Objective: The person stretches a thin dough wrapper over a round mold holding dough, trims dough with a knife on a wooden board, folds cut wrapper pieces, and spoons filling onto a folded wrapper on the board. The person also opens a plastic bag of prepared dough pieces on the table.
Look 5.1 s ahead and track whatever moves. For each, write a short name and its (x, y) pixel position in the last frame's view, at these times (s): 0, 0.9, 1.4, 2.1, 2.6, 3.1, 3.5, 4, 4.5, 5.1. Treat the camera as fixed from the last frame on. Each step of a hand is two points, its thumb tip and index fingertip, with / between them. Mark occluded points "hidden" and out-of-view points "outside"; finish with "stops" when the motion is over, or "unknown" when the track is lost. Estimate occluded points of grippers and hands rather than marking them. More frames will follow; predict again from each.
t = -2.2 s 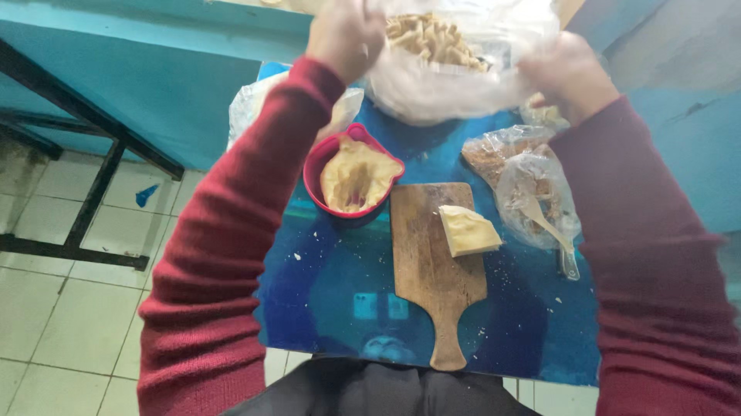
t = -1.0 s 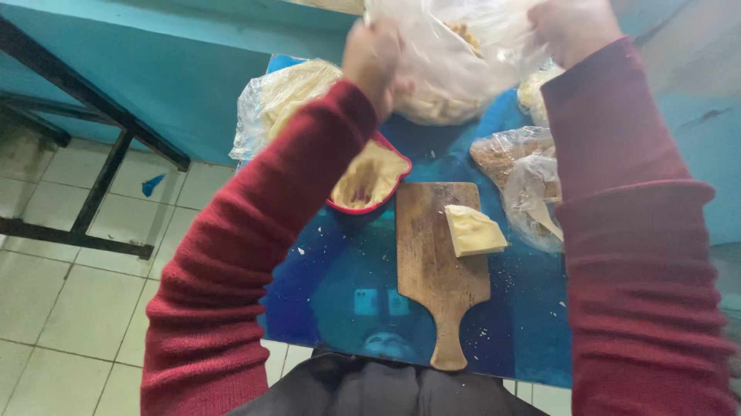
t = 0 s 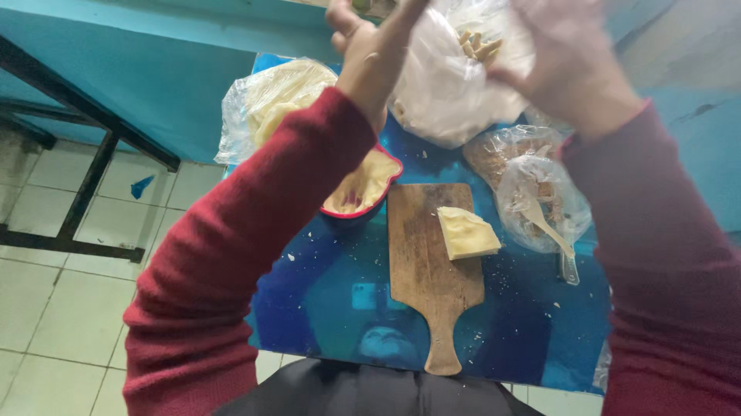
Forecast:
wedge-shaped stack of dough wrappers: (467, 233) (467, 233) (467, 233) (467, 233) (457, 234) (449, 215) (453, 217) (461, 235) (480, 275) (451, 246)
smooth wedge-shaped stack of dough wrappers: hidden hidden hidden hidden hidden hidden hidden (440, 237) (360, 178) (292, 121)
right hand: (502, 72)/(519, 27) outside outside (470, 201)/(474, 191) (472, 268)/(462, 240) (461, 249)/(464, 222) (464, 244)/(464, 225) (478, 249)/(457, 232) (492, 278)/(503, 263) (459, 249)/(456, 224)

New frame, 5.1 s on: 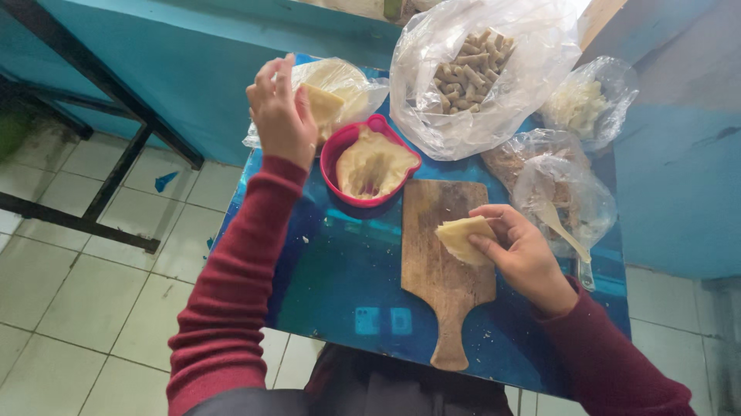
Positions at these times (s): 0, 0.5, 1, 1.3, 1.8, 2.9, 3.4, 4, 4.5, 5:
clear plastic bag of round wrappers: (330, 98) (330, 98) (330, 98) (330, 98) (330, 98) (281, 104) (270, 113) (253, 113) (270, 122) (292, 110)
wedge-shaped stack of dough wrappers: (465, 238) (449, 262) (441, 266) stops
smooth wedge-shaped stack of dough wrappers: (322, 106) (311, 105) (298, 107) (287, 114) (409, 239) (337, 262) stops
thick folded stack of dough wrappers: (306, 125) (306, 125) (305, 134) (287, 135) (291, 121) (400, 192) (389, 135) (338, 123) (308, 116) (319, 106)
left hand: (307, 95)/(298, 64) (429, 226)/(433, 208) (293, 120)/(281, 102) (309, 135)/(288, 111) (295, 129)/(270, 114) (254, 90)/(251, 80) (234, 105)/(229, 95) (284, 140)/(275, 117) (278, 169)/(283, 166) (284, 170)/(316, 150)
right hand: (473, 242)/(471, 218) (456, 251)/(453, 234) (304, 100)/(305, 67) (295, 115)/(302, 92) (419, 230)/(424, 207) (390, 203)/(382, 184) (373, 150)/(372, 118) (269, 150)/(262, 143) (298, 145)/(290, 126) (413, 207)/(397, 188)

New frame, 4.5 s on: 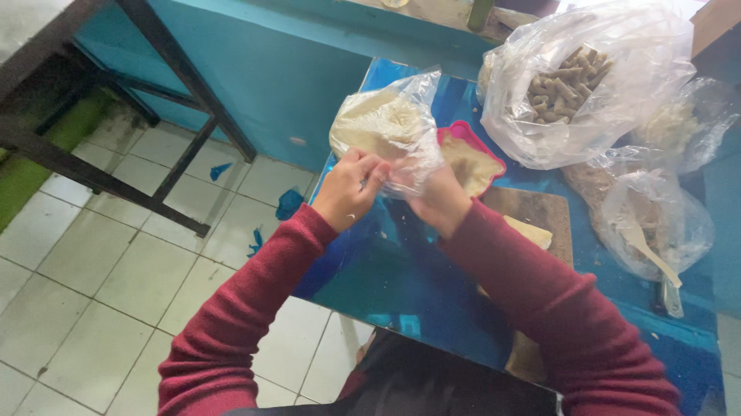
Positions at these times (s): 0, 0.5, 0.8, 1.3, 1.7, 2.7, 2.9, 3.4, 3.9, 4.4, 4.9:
clear plastic bag of round wrappers: (387, 127) (396, 118) (398, 118) (399, 120) (426, 114) stops
wedge-shaped stack of dough wrappers: (537, 275) (537, 275) (537, 275) (537, 275) (537, 275) (535, 272) (540, 260) (535, 247) (541, 252) (537, 250) (544, 257)
smooth wedge-shaped stack of dough wrappers: (530, 233) (530, 233) (530, 233) (544, 241) (569, 235) (415, 129) (427, 127) (412, 126) stops
left hand: (384, 170)/(385, 168) (377, 172)/(409, 155) (388, 170)/(411, 142) (377, 170)/(391, 151) (471, 197)/(483, 164) (402, 121)/(402, 99) (427, 130)/(426, 103) (525, 239)/(531, 235) (517, 248)/(538, 238) (539, 270)/(545, 234) (531, 271)/(549, 239)
right hand: (399, 150)/(390, 132) (520, 216)/(501, 197) (536, 234)/(540, 213) (529, 245)/(538, 230) (569, 241)/(565, 222) (541, 270)/(541, 252) (553, 259)/(549, 245) (561, 230)/(556, 197) (562, 269)/(564, 254) (557, 270)/(557, 259) (614, 228)/(602, 224)

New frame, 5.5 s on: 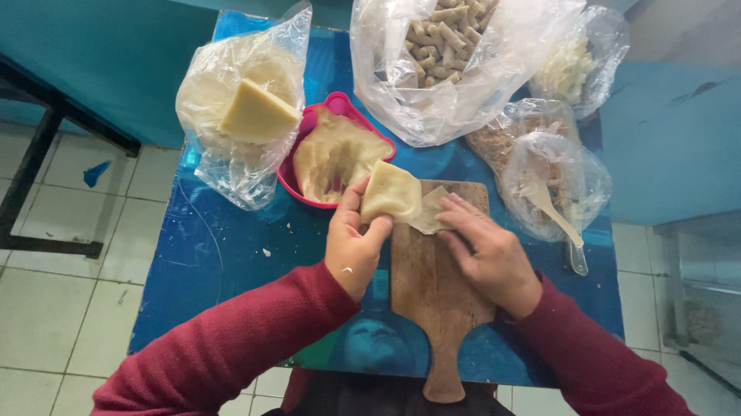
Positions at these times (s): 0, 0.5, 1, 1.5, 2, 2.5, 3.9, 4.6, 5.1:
wedge-shaped stack of dough wrappers: (390, 194) (426, 226) (427, 232) (431, 236) (450, 297) (444, 287) (444, 287) (445, 292) (448, 308)
thin single dough wrapper: hidden hidden hidden hidden (507, 200) (441, 227) (441, 229) (434, 226) (434, 226)
left hand: (389, 218)/(380, 174) (415, 254)/(425, 199) (427, 254)/(425, 204) (426, 261)/(432, 209) (427, 304)/(464, 268) (425, 268)/(432, 246) (424, 252)/(411, 241) (431, 270)/(420, 260) (434, 306)/(424, 295)
right hand: (445, 235)/(441, 217) (444, 255)/(443, 237) (449, 255)/(446, 241) (453, 259)/(448, 251) (542, 192)/(528, 189) (467, 232)/(472, 222) (472, 234)/(478, 218) (456, 277)/(459, 268) (486, 249)/(482, 232)

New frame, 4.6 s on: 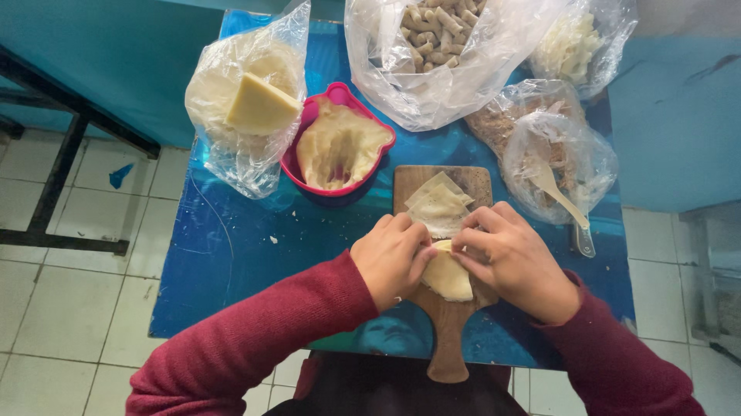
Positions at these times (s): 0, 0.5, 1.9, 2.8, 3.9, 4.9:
wedge-shaped stack of dough wrappers: (447, 273) (452, 290) (446, 327) (444, 332) (437, 325) (429, 314)
thin single dough wrapper: hidden (476, 252) (434, 228) stops
thin single dough wrapper: hidden hidden hidden hidden (479, 284) (423, 241)
left hand: (433, 251)/(423, 243) (437, 287)/(428, 278) (437, 314)/(434, 295) (435, 312)/(436, 304) (412, 344)/(458, 293) (403, 230)/(421, 187)
right hand: (458, 258)/(459, 249) (487, 230)/(483, 213) (470, 216)/(478, 179) (459, 306)/(461, 270) (536, 261)/(521, 258) (424, 275)/(438, 244)

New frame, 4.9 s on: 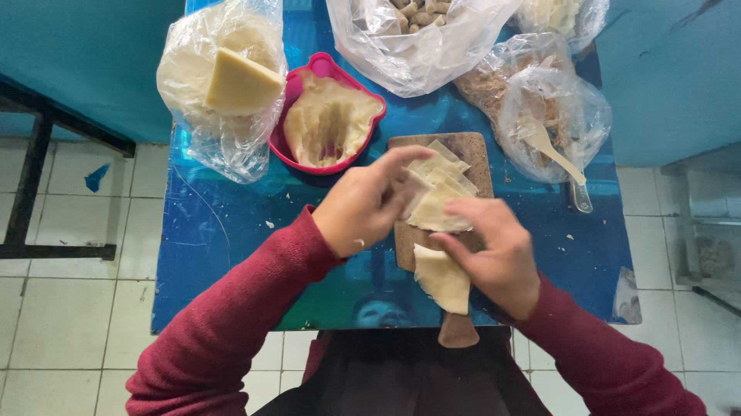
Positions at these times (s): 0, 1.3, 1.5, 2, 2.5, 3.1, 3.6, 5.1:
wedge-shaped stack of dough wrappers: (442, 278) (442, 278) (442, 278) (442, 278) (446, 279) (447, 292) (452, 298) (449, 291)
thin single dough wrapper: (433, 205) (449, 204) stops
thin single dough wrapper: hidden hidden hidden hidden hidden (446, 265) (513, 383) (445, 239)
left hand: (413, 195)/(428, 149) (435, 227)/(451, 170) (438, 230)/(452, 173) (433, 230)/(446, 180) (428, 263)/(424, 255) (441, 280)/(448, 260) (442, 285)/(437, 275) (433, 243)/(432, 220)
right hand: (437, 238)/(449, 206) (457, 208)/(457, 159) (456, 212)/(459, 159) (454, 224)/(461, 163) (460, 265)/(466, 258) (464, 286)/(461, 271) (527, 357)/(528, 350) (462, 233)/(456, 182)

